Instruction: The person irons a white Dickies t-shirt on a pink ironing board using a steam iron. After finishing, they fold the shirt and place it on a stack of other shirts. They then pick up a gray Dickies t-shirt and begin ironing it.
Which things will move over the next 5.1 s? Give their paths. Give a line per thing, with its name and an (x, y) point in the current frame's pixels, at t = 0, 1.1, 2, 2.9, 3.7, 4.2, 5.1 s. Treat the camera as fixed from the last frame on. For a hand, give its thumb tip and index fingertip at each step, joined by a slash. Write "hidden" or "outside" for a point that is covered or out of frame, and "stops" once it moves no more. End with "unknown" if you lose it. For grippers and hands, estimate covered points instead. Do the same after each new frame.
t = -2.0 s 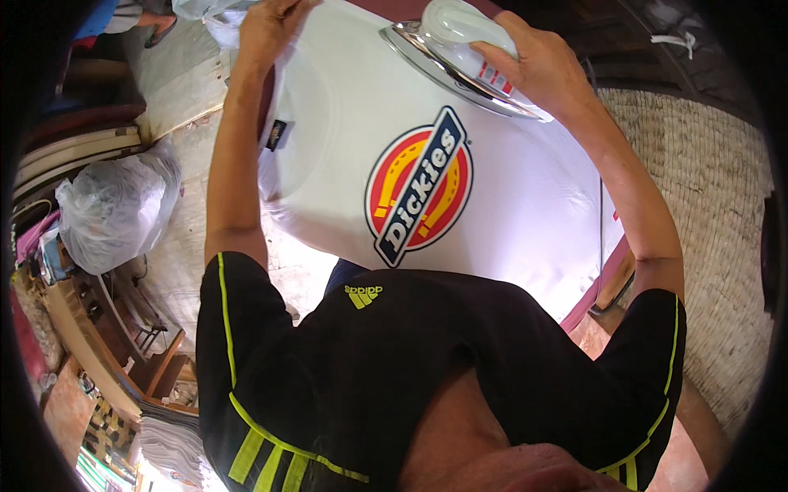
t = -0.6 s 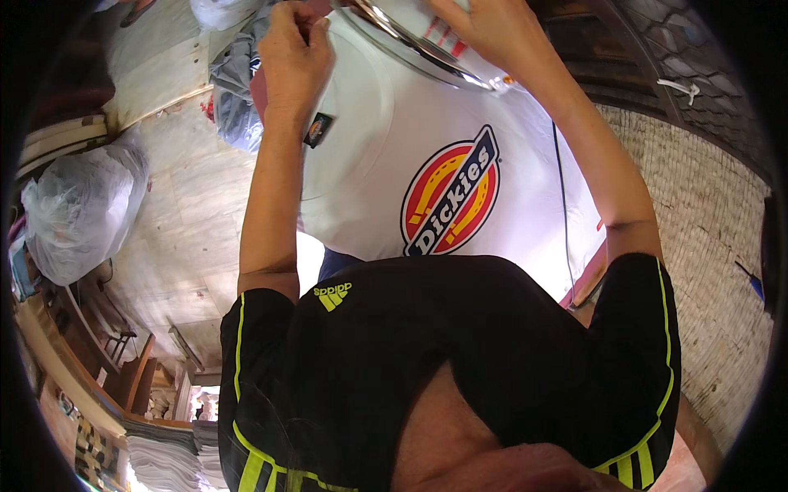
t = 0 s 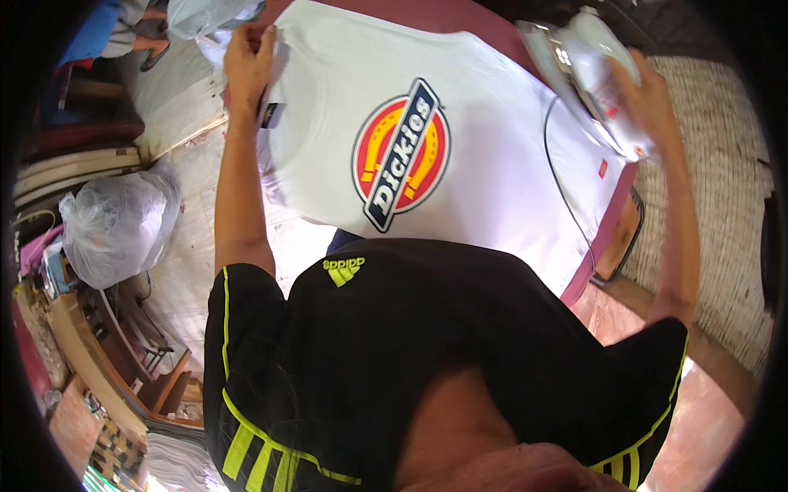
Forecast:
white and chrome clothes iron: (589, 84) (508, 108) (536, 104) (365, 21) (364, 32) (335, 43) (657, 212)
white sleeveless Dickies shirt: (449, 160) (443, 172) (440, 173) (450, 156) (452, 161) (455, 166) (456, 174)
left hand: (274, 27)/(261, 26) (294, 8)/(283, 6) (294, 12)/(273, 16) (277, 37)/(268, 35) (268, 37)/(263, 37) (355, 137)/(348, 119) (575, 266)/(600, 229)
right hand: (609, 60)/(612, 55) (521, 98)/(535, 90) (548, 90)/(563, 94) outside (372, 13)/outside (324, 24)/(338, 3) (692, 176)/(689, 175)

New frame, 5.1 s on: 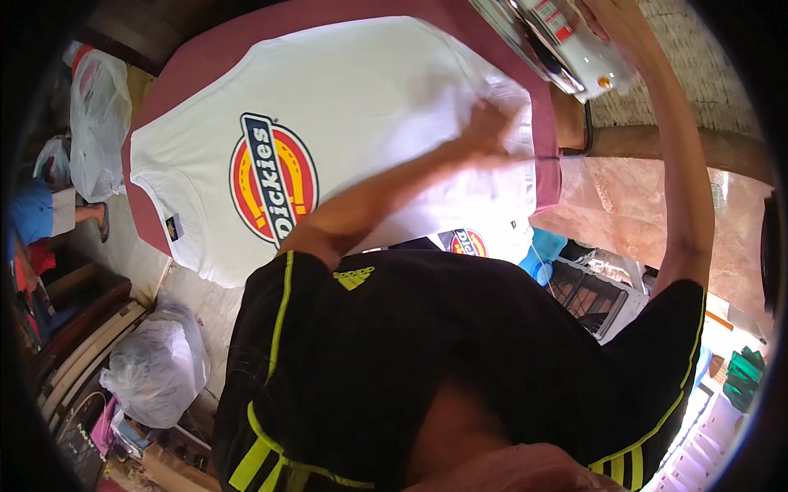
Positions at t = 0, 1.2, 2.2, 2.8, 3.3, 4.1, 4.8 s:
white and chrome clothes iron: (557, 39) (456, 139) (508, 86) (448, 85) (492, 120) (536, 76) (568, 100)
left hand: (529, 158)/(527, 103) (426, 41)/(435, 24) (412, 47)/(399, 10) (349, 18)/outside (352, 14)/outside (348, 17)/outside (459, 39)/(467, 34)
right hand: outside (477, 137)/(489, 131) (521, 58)/(535, 46) (462, 63)/(473, 60) (518, 112)/(520, 98) (555, 52)/(560, 48) (576, 81)/(597, 69)

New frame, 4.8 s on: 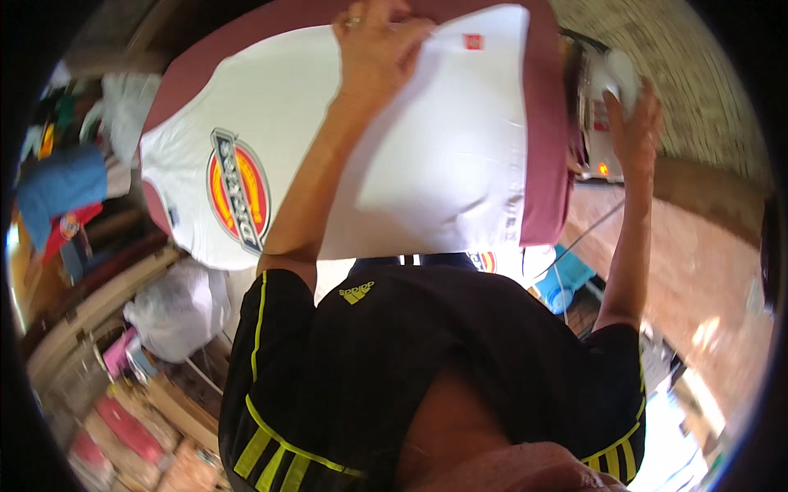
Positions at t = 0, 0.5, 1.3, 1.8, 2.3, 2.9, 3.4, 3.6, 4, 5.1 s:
white and chrome clothes iron: (601, 113) (612, 145) stops
white sleeveless Dickies shirt: (314, 154) (302, 192) (181, 449) (344, 188) outside (353, 174) (367, 198) (343, 197) (363, 184) (345, 180)
left hand: (420, 33)/(428, 25) (420, 256)/(399, 220) (177, 328)/(171, 316) unknown
right hand: (608, 89)/(639, 76) (391, 117)/(383, 101) unknown

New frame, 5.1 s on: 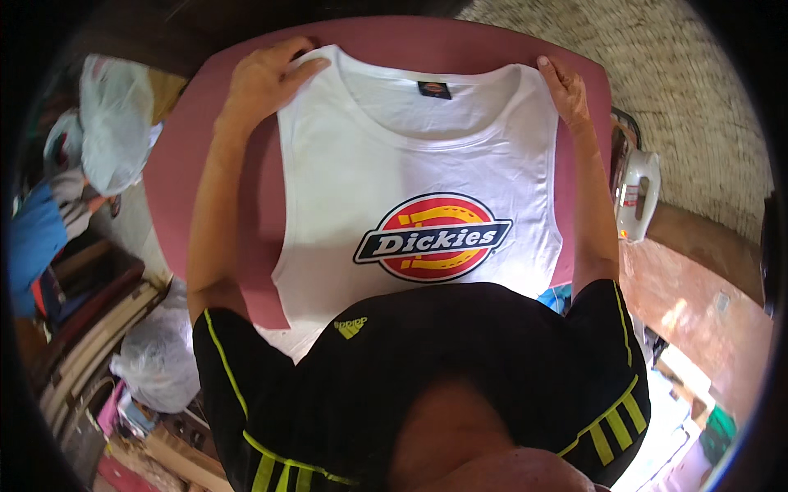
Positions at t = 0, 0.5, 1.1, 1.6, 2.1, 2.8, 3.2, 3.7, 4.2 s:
left hand: (320, 59)/(310, 54) (465, 89)/(467, 65) (507, 81)/(518, 61) (483, 86)/(504, 60) (336, 84)/(330, 42) (405, 222)/(372, 182) (298, 251)/(249, 236) (528, 257)/(550, 231) (506, 209)/(512, 167)
right hand: (535, 64)/(536, 63) (552, 98)/(559, 102) (541, 86)/(552, 86) (510, 110)/(524, 75) (510, 97)/(522, 68) (535, 221)/(557, 195) (525, 211)/(549, 185) (638, 190)/(658, 178) (645, 162)/(636, 168)

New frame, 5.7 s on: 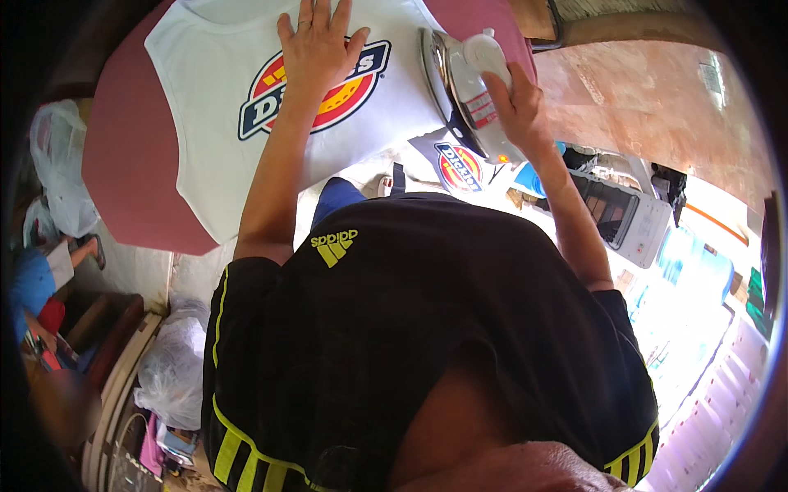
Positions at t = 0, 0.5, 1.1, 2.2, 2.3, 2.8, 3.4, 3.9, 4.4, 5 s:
white and chrome clothes iron: (472, 93) (445, 112) (343, 169) (228, 216) (227, 212) (213, 214) (198, 210) (179, 110) (157, 72) (176, 105)
white sleeveless Dickies shirt: (323, 117) (323, 117) (300, 130) (260, 127) (280, 117) (291, 129) (313, 104) (298, 105) (274, 110) (294, 120)
left hand: (360, 34)/outside (279, 107)/(239, 91) (192, 165)/(182, 169) (161, 57)/(153, 53) (178, 32)/(164, 21) (172, 24)/(164, 19) (203, 6)/(188, 9) (187, 13)/(187, 13) (162, 39)/(162, 35) (166, 23)/(160, 28)
right hand: (484, 79)/(498, 80) (459, 120)/(455, 98) (351, 203)/(359, 168) (226, 230)/(234, 210) (230, 227)/(221, 204) (214, 221)/(202, 203) (192, 191)/(209, 208) (189, 104)/(167, 79) (145, 38)/(166, 53) (167, 69)/(177, 61)

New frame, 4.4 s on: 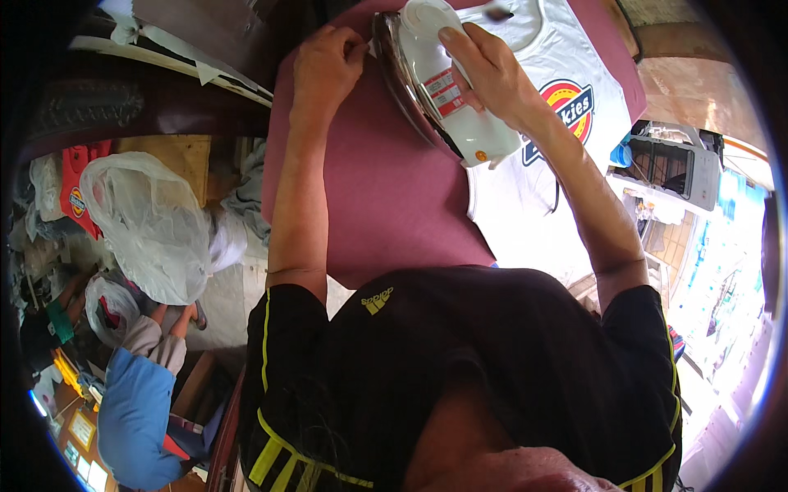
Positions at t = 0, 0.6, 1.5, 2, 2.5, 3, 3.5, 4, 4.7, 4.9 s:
white and chrome clothes iron: (438, 84) (466, 127) (524, 231) (587, 206) (638, 152) (615, 81) (556, 13) (549, 4) (563, 10) (561, 9)
white sleeveless Dickies shirt: (554, 141) (558, 148) (536, 141) (529, 126) (529, 126) (529, 126) (546, 126) (558, 120) (549, 119) (547, 125)
left hand: (363, 44)/(358, 40) (370, 25)/(352, 30) (388, 26)/(358, 19) (483, 130)/(458, 90) (476, 118)/(456, 88) outside outside outside outside (402, 10)/outside
right hand: (446, 38)/(449, 64) (473, 85)/(465, 78) (538, 243)/(535, 227) (595, 212)/(596, 192) (649, 141)/(644, 137) (623, 65)/(617, 55) outside outside outside outside

